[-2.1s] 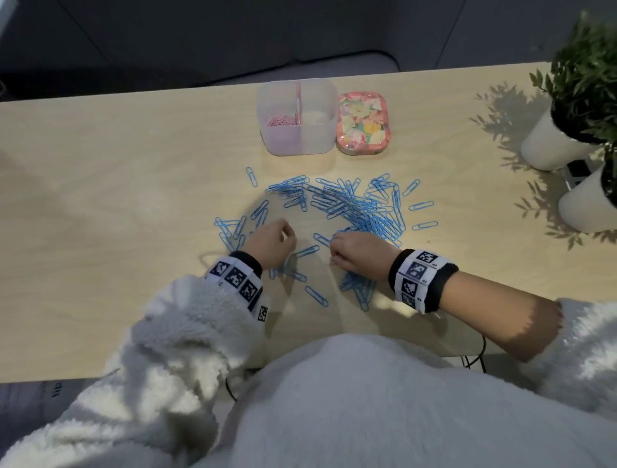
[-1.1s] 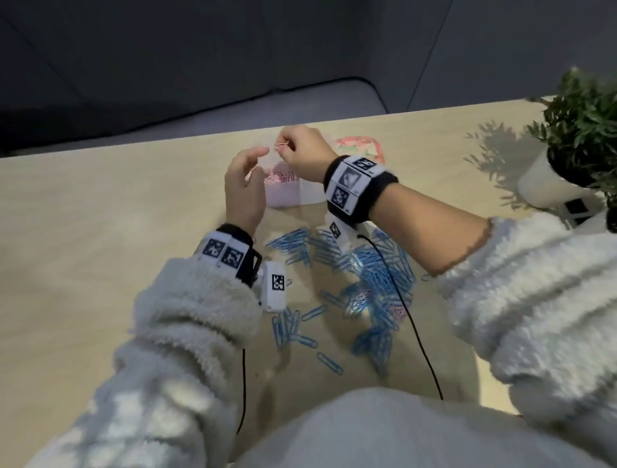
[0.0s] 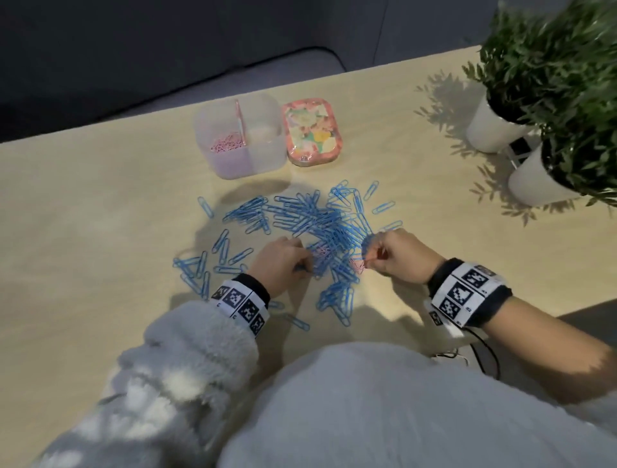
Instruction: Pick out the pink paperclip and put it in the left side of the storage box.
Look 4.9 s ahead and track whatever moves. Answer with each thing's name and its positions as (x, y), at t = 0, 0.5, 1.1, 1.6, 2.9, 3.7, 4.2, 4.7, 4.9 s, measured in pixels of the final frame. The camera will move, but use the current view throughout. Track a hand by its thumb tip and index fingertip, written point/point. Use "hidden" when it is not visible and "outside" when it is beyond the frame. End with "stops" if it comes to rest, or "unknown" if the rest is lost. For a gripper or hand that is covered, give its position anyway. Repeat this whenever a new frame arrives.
pink paperclip: (359, 264) (372, 256) (388, 245) hidden hidden hidden hidden hidden hidden
left hand: (306, 273)/(309, 268) (312, 250)/(309, 248) (297, 241)/(302, 240) (321, 246)/(320, 246) (315, 256)/(310, 254) (323, 249)/(314, 244) (321, 240)/(327, 233) (203, 131)/(221, 126) (224, 126)/(232, 132)
right hand: (370, 265)/(372, 268) (364, 264)/(360, 262) (386, 238)/(379, 239) (353, 263)/(347, 256) (367, 264)/(365, 262) (339, 240)/(348, 224) (381, 187)/(379, 186) (363, 164)/(346, 167) (322, 150)/(307, 152)

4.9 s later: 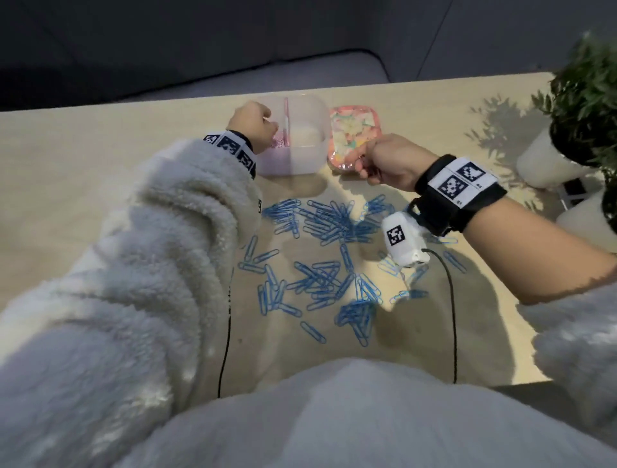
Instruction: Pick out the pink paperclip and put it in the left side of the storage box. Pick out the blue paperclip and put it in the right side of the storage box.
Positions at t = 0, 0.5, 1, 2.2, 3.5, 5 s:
bunch of blue paperclips: (218, 261) (218, 261) (212, 259) (260, 250) (316, 118) hidden
left hand: (270, 123)/(277, 129) (213, 225)/(209, 217) (229, 273)/(202, 244) (251, 254)/(252, 245) (309, 123)/(311, 123) (299, 227)/(300, 223)
right hand: (366, 161)/(351, 161) (253, 114)/(246, 122) (235, 220)/(233, 200) (289, 244)/(284, 240) (372, 177)/(362, 180) (330, 195)/(331, 189)

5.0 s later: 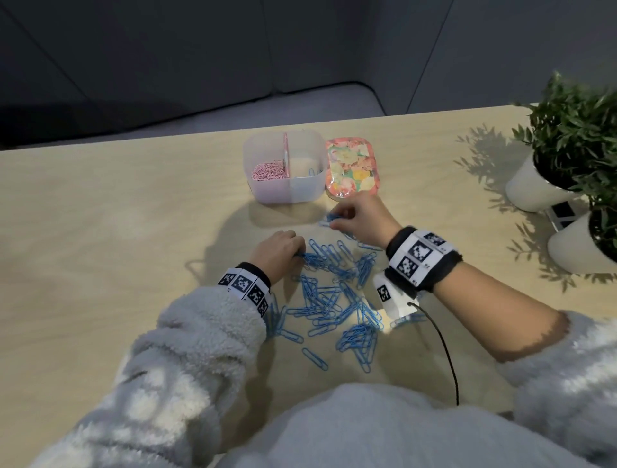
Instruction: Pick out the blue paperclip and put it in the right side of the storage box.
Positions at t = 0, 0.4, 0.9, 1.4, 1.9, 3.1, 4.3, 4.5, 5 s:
bunch of blue paperclips: (334, 221) (319, 144) hidden hidden hidden hidden hidden hidden hidden
bunch of blue paperclips: (308, 258) (306, 254) (313, 164) hidden hidden hidden hidden hidden hidden
bunch of blue paperclips: hidden hidden hidden hidden hidden (335, 262) (307, 159) (311, 148) hidden
bunch of blue paperclips: hidden hidden hidden (436, 255) (411, 251) (350, 263) hidden hidden hidden
left hand: (300, 254)/(301, 250) (296, 251)/(300, 248) (298, 168)/(296, 169) (308, 160)/(307, 162) (342, 269)/(343, 249) (334, 265)/(336, 250) (300, 170)/(296, 165) (309, 160)/(300, 158) (331, 230)/(325, 220)
right hand: (329, 223)/(330, 217) (313, 148)/(318, 148) (335, 141)/(320, 141) (445, 246)/(440, 248) (418, 259)/(412, 254) (360, 265)/(351, 258) (331, 138)/(318, 140) (359, 162)/(348, 164) (412, 330)/(413, 272)

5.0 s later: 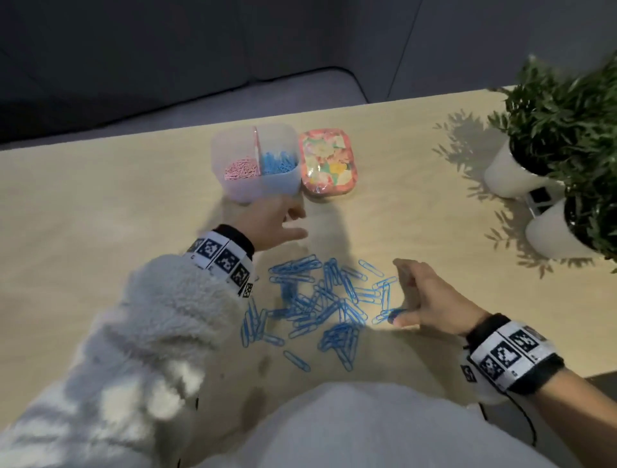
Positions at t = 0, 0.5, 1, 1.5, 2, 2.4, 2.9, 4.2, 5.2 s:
bunch of blue paperclips: hidden (343, 271) (324, 277) (331, 244) (280, 148) hidden hidden hidden hidden
bunch of blue paperclips: (294, 269) (310, 277) (306, 279) (303, 272) (289, 235) (271, 139) hidden hidden hidden
bunch of blue paperclips: hidden hidden hidden hidden hidden hidden (289, 292) (283, 283) (275, 137)
left hand: (307, 229)/(301, 218) (312, 282)/(307, 256) (311, 296)/(304, 270) (299, 275)/(294, 270) (287, 242)/(284, 240) (263, 151)/(268, 151) (280, 234)/(276, 230) (277, 286)/(283, 278) (268, 150)/(269, 148)
right hand: (394, 326)/(394, 266) (353, 277)/(355, 255) (324, 289)/(319, 265) (329, 250)/(326, 244) (283, 149)/(282, 145) (317, 142)/(306, 139) (364, 234)/(362, 232) (320, 275)/(309, 266) (307, 137)/(297, 139)

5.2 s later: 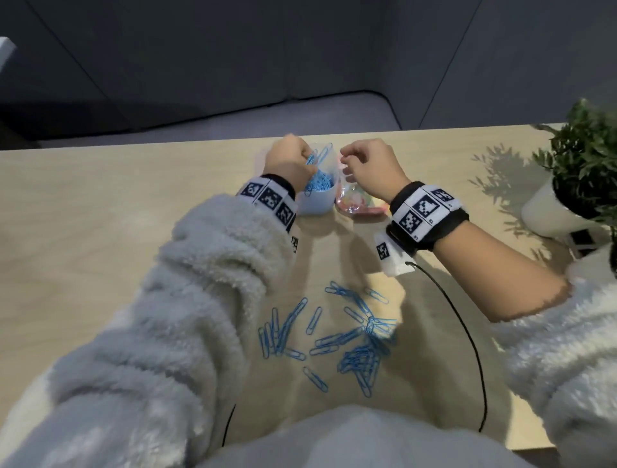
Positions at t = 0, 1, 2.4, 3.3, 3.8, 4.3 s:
bunch of blue paperclips: (376, 330) (377, 328) (369, 234) hidden hidden hidden
bunch of blue paperclips: hidden hidden (338, 311) (338, 311) (306, 328) (311, 335)
left hand: (310, 168)/(312, 166) (353, 345)/(353, 286) (325, 179)/(315, 165) (265, 322)/(252, 326) (289, 341)/(289, 327) (304, 350)/(297, 321)
right hand: (349, 159)/(339, 160) (363, 344)/(373, 292) (370, 240)/(370, 238) (314, 205)/(311, 205) (310, 331)/(301, 311) (317, 357)/(302, 316)

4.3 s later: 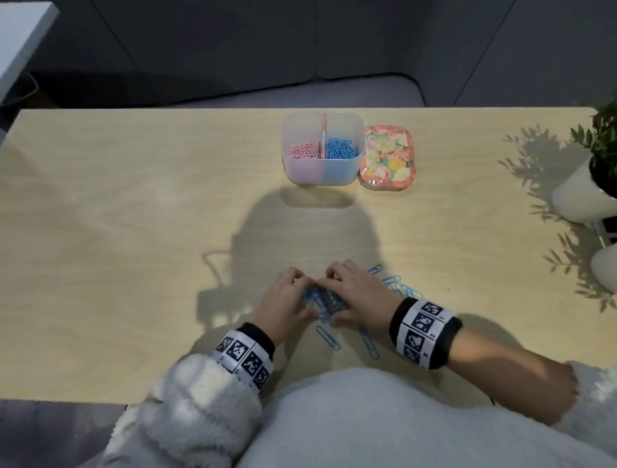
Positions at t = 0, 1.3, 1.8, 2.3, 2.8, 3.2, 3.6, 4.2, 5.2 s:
bunch of blue paperclips: hidden (363, 300) (357, 304) (355, 300) (361, 279) (354, 146) hidden hidden hidden
blue paperclip: hidden hidden (297, 309) (297, 309) (302, 302) (308, 302) (326, 283) hidden hidden
left hand: (318, 311)/(313, 284) (304, 311)/(308, 297) (339, 204)/(334, 203) (343, 138)/(341, 137) (308, 309)/(298, 294) (304, 301)/(304, 299) (323, 283)/(325, 278) (345, 285)/(339, 278) (338, 279)/(338, 274)
right hand: (329, 318)/(318, 280) (369, 174)/(365, 181) (361, 310)/(357, 304) (367, 302)/(370, 304) (369, 280)/(361, 277) (357, 154)/(358, 156) (357, 126)/(355, 133) (384, 267)/(385, 264) (412, 292)/(398, 286)

